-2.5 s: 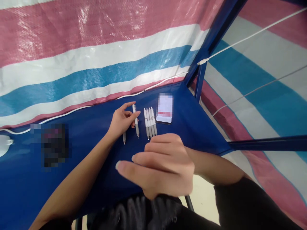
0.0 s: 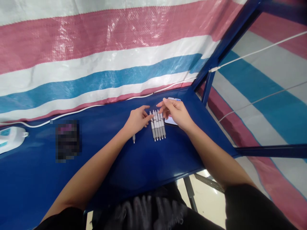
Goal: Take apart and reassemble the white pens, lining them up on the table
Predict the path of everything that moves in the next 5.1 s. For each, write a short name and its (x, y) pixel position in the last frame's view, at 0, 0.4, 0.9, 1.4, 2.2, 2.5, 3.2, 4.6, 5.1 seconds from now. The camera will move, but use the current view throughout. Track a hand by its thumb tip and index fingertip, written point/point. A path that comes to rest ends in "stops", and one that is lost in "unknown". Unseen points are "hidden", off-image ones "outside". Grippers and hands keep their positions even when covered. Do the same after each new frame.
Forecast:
white pen with grey grip: (134, 138) (133, 128) (148, 110) (148, 107) (143, 110) (143, 109) (152, 105) (146, 110) (143, 111)
left hand: (152, 115)/(150, 108) (139, 119)/(134, 114) (147, 106)/(144, 100) (146, 99)/(144, 101) (137, 101)/(132, 108) (137, 101)/(132, 109) (147, 109)/(146, 110) (143, 107)/(141, 110) (141, 105)/(139, 108)
right hand: (161, 96)/(158, 107) (142, 127)/(152, 131) (144, 118)/(154, 127) (151, 115)/(156, 118) (152, 113)/(156, 113) (154, 108)/(159, 112) (168, 95)/(171, 93) (155, 108)/(162, 115) (152, 108)/(160, 122)

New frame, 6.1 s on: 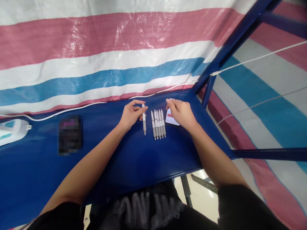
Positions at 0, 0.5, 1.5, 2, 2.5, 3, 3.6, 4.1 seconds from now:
white pen with grey grip: (144, 119) (146, 119) (149, 120) (150, 121) (150, 121) (148, 119) (152, 123) (149, 123)
right hand: (166, 99)/(168, 111) (171, 95)/(173, 107) (170, 100)/(174, 108) (174, 113)/(181, 95) (178, 107)/(181, 96) (170, 118)/(179, 124) (168, 132)/(174, 137) (163, 130)/(167, 133)

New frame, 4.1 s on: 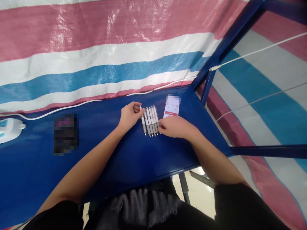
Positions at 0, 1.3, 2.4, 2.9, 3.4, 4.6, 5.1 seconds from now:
white pen with grey grip: (143, 121) (143, 125) (135, 128) (135, 125) stops
white pen with grey grip: (157, 119) (156, 109) (161, 95) (146, 115) (142, 114) (146, 111) (151, 116)
left hand: (144, 110)/(142, 107) (144, 110)/(143, 104) (141, 106)/(138, 103) (141, 114)/(141, 111) (137, 112)/(138, 110) (140, 106)/(142, 103) (143, 110)/(137, 119)
right hand: (160, 128)/(164, 131) (159, 120)/(163, 124) (163, 101)/(166, 111) (151, 120)/(155, 125) (149, 120)/(152, 127) (149, 111)/(160, 120) (152, 117)/(165, 122)

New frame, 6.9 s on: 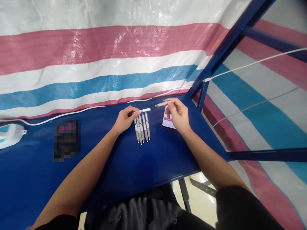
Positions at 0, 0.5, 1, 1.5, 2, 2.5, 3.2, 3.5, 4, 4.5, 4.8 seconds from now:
white pen with grey grip: (149, 109) (148, 107) (149, 110) (143, 113) (142, 113) (141, 114) (143, 112) (153, 122) (158, 123) (161, 120) (160, 118)
left hand: (141, 111)/(140, 113) (139, 110)/(140, 111) (141, 112)/(141, 115) (136, 108)/(133, 116) (136, 108)/(132, 115) (137, 108)/(132, 115) (141, 105)/(135, 114) (154, 114)/(144, 122) (147, 113)/(146, 117) (148, 112)/(146, 114) (151, 112)/(148, 111)
right hand: (167, 99)/(164, 102) (170, 97)/(168, 99) (161, 105)/(163, 105) (154, 110)/(159, 121) (149, 117)/(152, 120) (150, 117)/(151, 122) (148, 118)/(153, 123) (148, 124)/(148, 115) (152, 120)/(151, 108) (156, 116)/(156, 104) (158, 115)/(158, 100)

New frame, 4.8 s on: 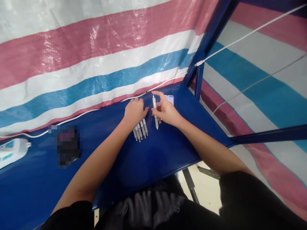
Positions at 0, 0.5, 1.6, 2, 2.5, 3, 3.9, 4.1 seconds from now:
white pen with grey grip: (135, 134) (135, 134) (132, 115) (131, 122) stops
left hand: (147, 108)/(143, 107) (147, 106)/(144, 104) (136, 104)/(140, 102) (127, 110)/(129, 106) stops
right hand: (152, 111)/(150, 95) (153, 110)/(150, 95) (151, 113)/(147, 101) (149, 111)/(149, 100) (149, 111)/(150, 96) (149, 111)/(150, 98) (148, 111)/(148, 99) (148, 111)/(149, 96)

